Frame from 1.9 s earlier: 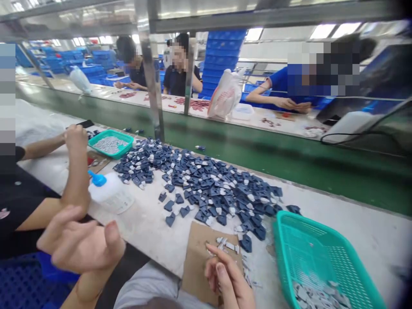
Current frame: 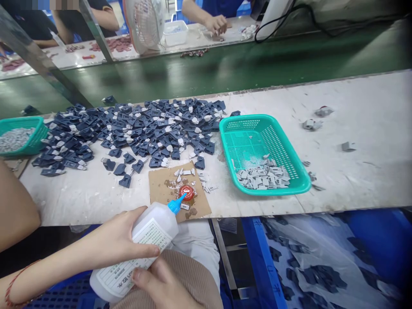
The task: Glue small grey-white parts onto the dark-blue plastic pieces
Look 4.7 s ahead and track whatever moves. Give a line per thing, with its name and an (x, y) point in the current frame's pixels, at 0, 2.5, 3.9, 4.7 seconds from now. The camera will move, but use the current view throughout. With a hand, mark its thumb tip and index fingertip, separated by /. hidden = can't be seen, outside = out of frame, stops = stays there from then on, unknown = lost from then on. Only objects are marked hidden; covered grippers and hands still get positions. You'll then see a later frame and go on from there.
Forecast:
white glue bottle with blue nozzle: (138, 251) (19, 175) stops
dark-blue plastic piece with white tip: hidden hidden (133, 186) (123, 183)
left hand: (152, 245)/(158, 223) (101, 201)/(98, 198) (129, 187)/(138, 179) (122, 186)/(130, 178)
right hand: (133, 274)/(126, 250) (234, 161)/(232, 162) (246, 155)/(237, 153) (239, 158)/(239, 161)

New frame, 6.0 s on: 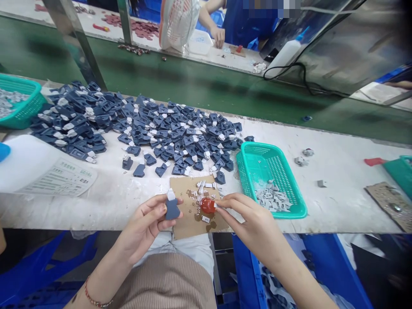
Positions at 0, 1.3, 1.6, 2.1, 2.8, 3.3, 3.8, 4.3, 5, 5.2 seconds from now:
dark-blue plastic piece with white tip: (172, 206) (190, 203) (188, 204) (185, 203) (185, 206) (196, 213) (193, 204) (197, 190) (166, 92) (160, 99)
small grey-white part: (216, 205) (204, 213) (203, 214) (194, 213) (191, 212) (199, 228) (201, 212) (231, 199) hidden hidden
left hand: (170, 205)/(171, 197) (184, 207)/(189, 195) (180, 206)/(187, 196) (183, 208)/(176, 185) (184, 210)/(173, 187) (196, 223)/(190, 188) (198, 214)/(193, 188) (222, 197)/(218, 177) (184, 77)/(179, 74) (182, 76)/(176, 74)
right hand: (220, 206)/(216, 208) (205, 211)/(200, 206) (203, 214)/(198, 207) (195, 214)/(194, 210) (191, 216)/(191, 212) (198, 223)/(185, 200) (201, 220)/(189, 192) (239, 206)/(233, 177) (261, 186)/(256, 184) (266, 182)/(255, 182)

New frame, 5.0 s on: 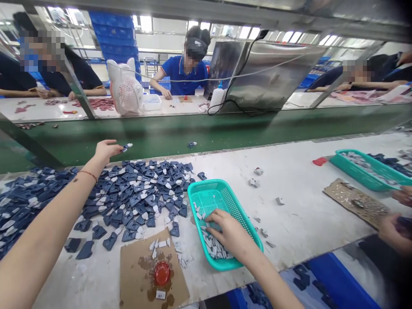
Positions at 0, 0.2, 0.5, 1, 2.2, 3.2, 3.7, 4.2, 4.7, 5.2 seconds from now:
dark-blue plastic piece with white tip: (126, 148) (124, 154) (107, 155) (107, 155) (107, 155) (107, 155) hidden hidden hidden hidden
dark-blue plastic piece with white tip: (192, 144) (192, 144) (192, 144) (184, 140) (83, 305) outside outside outside outside outside
small grey-white part: hidden hidden hidden hidden (205, 216) (152, 274) (145, 275) (126, 297) (123, 302) (124, 308)
left hand: (124, 144)/(122, 142) (126, 141)/(122, 140) (161, 142)/(159, 139) (185, 142)/(183, 140) (107, 292)/(113, 276) outside/(113, 298) (120, 302)/(121, 292) (125, 298)/(128, 283) (123, 304)/(123, 293) (119, 308)/(126, 285)
right hand: (209, 228)/(205, 225) (212, 221)/(205, 222) (211, 211)/(204, 214) (213, 212)/(207, 215) (206, 217)/(206, 214) (154, 274)/(152, 277) (142, 278)/(148, 274) (121, 302)/(130, 292) (116, 308)/(119, 304) (121, 287)/(123, 286)

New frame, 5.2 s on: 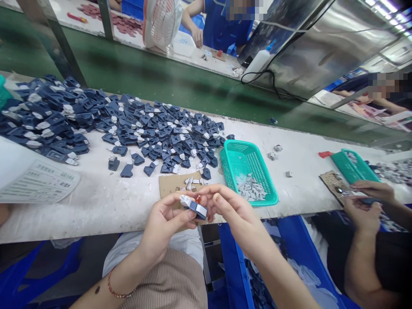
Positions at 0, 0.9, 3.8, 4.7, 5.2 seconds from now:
dark-blue plastic piece with white tip: (194, 207) (185, 202) (120, 88) stops
small grey-white part: (202, 210) (194, 205) hidden hidden hidden
dark-blue plastic piece with white tip: hidden hidden (223, 96) (162, 189) (169, 192)
left hand: (199, 209)/(196, 197) (199, 206)/(197, 197) (235, 97)/(224, 94) (168, 189)/(162, 185) (173, 195)/(172, 189)
right hand: (210, 192)/(198, 196) (198, 195)/(192, 192) unknown

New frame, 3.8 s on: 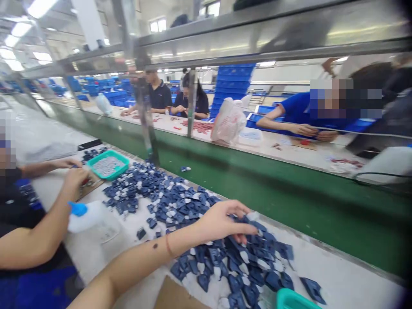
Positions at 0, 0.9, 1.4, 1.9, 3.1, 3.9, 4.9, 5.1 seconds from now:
dark-blue plastic piece with white tip: (248, 220) (146, 296) (149, 306) outside outside outside (199, 204) (208, 187)
left hand: (262, 230)/(254, 216) (143, 302)/(153, 289) outside/(156, 304) outside/(157, 306) outside outside (206, 210)/(203, 205) (212, 190)/(209, 188)

